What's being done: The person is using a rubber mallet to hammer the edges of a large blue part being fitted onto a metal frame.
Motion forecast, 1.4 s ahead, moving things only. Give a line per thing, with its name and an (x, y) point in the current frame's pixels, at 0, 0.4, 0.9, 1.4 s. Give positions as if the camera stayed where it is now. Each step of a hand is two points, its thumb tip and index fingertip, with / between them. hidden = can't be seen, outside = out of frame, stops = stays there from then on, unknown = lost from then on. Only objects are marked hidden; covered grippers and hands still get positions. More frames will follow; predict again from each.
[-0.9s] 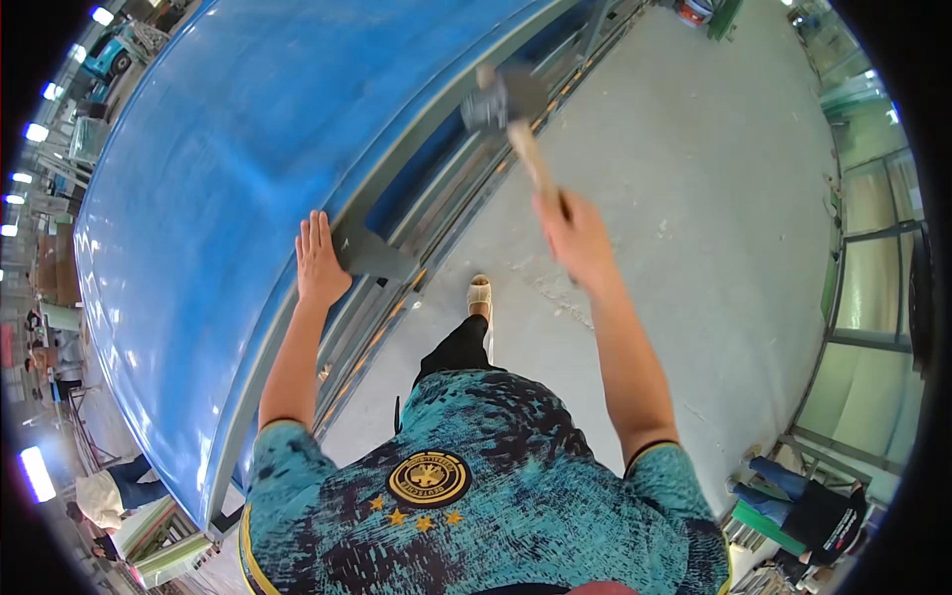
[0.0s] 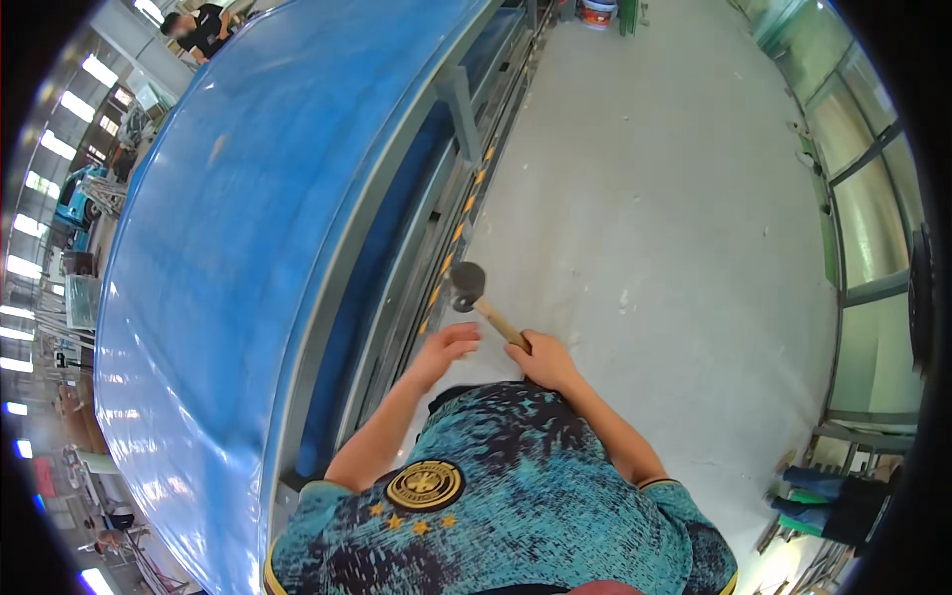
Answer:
rubber mallet with wooden handle: (480, 303) (460, 310) (460, 376) (477, 344)
left hand: (465, 340)/(470, 328) (460, 362)/(473, 350) (480, 397)/(485, 385) (493, 383)/(499, 377)
right hand: (507, 346)/(519, 345) (480, 358)/(491, 352) (484, 402)/(493, 389) (479, 391)/(484, 383)

